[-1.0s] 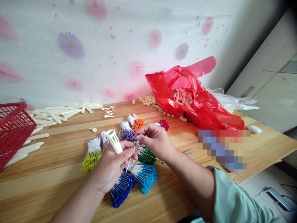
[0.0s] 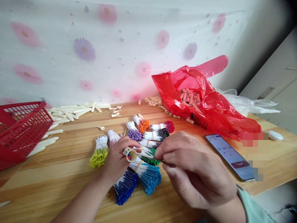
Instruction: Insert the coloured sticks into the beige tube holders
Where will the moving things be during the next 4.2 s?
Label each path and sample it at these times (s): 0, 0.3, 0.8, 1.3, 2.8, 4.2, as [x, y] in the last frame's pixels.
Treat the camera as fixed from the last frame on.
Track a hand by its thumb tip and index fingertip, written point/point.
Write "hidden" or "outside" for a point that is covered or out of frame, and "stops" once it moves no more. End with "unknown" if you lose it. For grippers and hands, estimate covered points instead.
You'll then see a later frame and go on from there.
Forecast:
beige slotted tube holder: [129, 154] [131, 155] [134, 145] [134, 143] [137, 141] [137, 139]
white stick with dark tip: [148, 157] [142, 159] [142, 142] hidden hidden hidden
left hand: [140, 149]/[141, 151] [142, 151]/[142, 150] [134, 147]/[138, 136] [134, 145]/[136, 138] [134, 144]/[133, 136] [134, 141]/[131, 135]
right hand: [168, 167]/[158, 170] [159, 174]/[147, 174] [150, 147]/[142, 145] [147, 142]/[145, 146] [146, 138]/[147, 141] [147, 136]/[148, 138]

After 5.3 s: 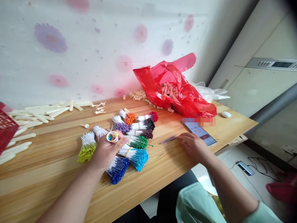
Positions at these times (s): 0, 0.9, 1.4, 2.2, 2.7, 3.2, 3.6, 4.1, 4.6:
beige slotted tube holder: [112, 138] [116, 141] [118, 142] [120, 142] stops
metal tweezers: [170, 139] hidden [124, 158] [126, 158] [131, 153] [133, 153] [134, 149] [134, 150] [136, 148]
left hand: [125, 137]/[122, 143] [126, 141]/[122, 147] [127, 142]/[123, 147] [129, 143]/[125, 149] [131, 142]/[124, 150] [131, 143]/[125, 150] [132, 142]/[124, 150] [132, 143]/[128, 148] [132, 143]/[131, 148]
right hand: [182, 141]/[175, 139] [133, 159]/[130, 158] [128, 149]/[125, 151] [130, 149]/[127, 149] [131, 150]/[128, 151] [132, 148]/[127, 150] [133, 148]/[131, 146] stops

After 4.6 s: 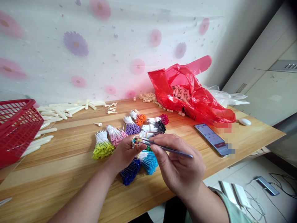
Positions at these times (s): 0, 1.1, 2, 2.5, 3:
left hand: [147, 144]/[144, 149] [147, 144]/[142, 150] [144, 140]/[140, 144] [148, 145]/[144, 154] [147, 146]/[144, 151]
right hand: [154, 148]/[153, 146] [155, 142]/[153, 143] [156, 140]/[154, 143] [155, 147]/[155, 145] [157, 143]/[155, 145]

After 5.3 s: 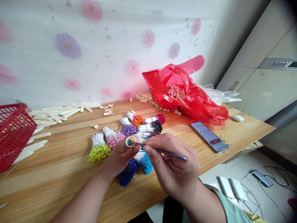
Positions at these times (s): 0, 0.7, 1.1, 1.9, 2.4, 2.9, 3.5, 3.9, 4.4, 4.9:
beige slotted tube holder: [131, 142] [131, 142] [131, 142] [131, 143] [133, 145] [134, 146] [134, 147] [135, 148] [136, 148] [137, 150]
metal tweezers: [159, 151] [159, 149] [161, 148] [167, 151] [162, 151] [165, 152] [167, 152] [167, 152] [167, 148] [160, 151]
right hand: [148, 149]/[145, 148] [148, 148]/[145, 149] [150, 147]/[146, 149] [153, 150]/[152, 149] [147, 151]/[145, 152] [151, 155]/[150, 153] [155, 158]/[152, 156] [154, 158]/[151, 156] [154, 153]/[154, 153] [149, 152]/[148, 155]

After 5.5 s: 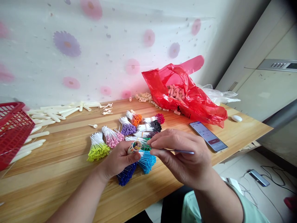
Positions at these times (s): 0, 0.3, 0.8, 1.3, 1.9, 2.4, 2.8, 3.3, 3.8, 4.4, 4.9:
beige slotted tube holder: [135, 147] [136, 149] [135, 148] [134, 151] [134, 152] [130, 138] [128, 137] [121, 134] [123, 133] [125, 135] [125, 135]
white stick with dark tip: hidden hidden hidden hidden hidden [154, 135] [149, 147] [137, 152] [136, 157] [138, 144] [138, 134]
metal tweezers: [167, 150] [163, 149] [174, 149] [169, 155] [166, 150] [212, 125] [164, 127] [179, 136] [175, 136] stops
left hand: [141, 154]/[136, 161] [143, 156]/[136, 160] [141, 152]/[134, 156] [142, 158]/[133, 160] [141, 159]/[135, 162] [138, 140]/[131, 147] [144, 143]/[146, 138] [140, 140]/[138, 143] [139, 140]/[137, 145] [142, 142]/[139, 148] [137, 139]/[136, 144]
right hand: [153, 153]/[152, 152] [149, 152]/[148, 154] [160, 151]/[160, 149] [157, 160]/[153, 161] [154, 158]/[153, 158] [205, 123]/[208, 122] [162, 124]/[164, 125] [175, 132]/[178, 135] [134, 135]/[134, 140] [141, 125]/[145, 131] [141, 126]/[141, 131]

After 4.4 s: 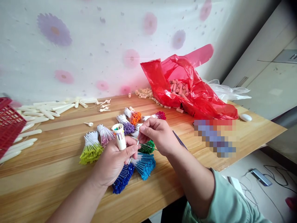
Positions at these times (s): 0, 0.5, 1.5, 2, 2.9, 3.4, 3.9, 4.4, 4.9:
beige slotted tube holder: [120, 138] [120, 137] [120, 144] [120, 148] [122, 146] [122, 145] [131, 142] [135, 143] [134, 140]
white stick with dark tip: [135, 149] [135, 137] [128, 151] [119, 169] [118, 166] [122, 154] hidden hidden hidden
left hand: [139, 146]/[136, 152] [135, 142]/[133, 147] [130, 141]/[131, 141] [128, 143]/[130, 145] [129, 142]/[131, 142] [128, 144]/[131, 137] [131, 143]/[130, 135] [133, 145]/[135, 135] [131, 142]/[132, 132]

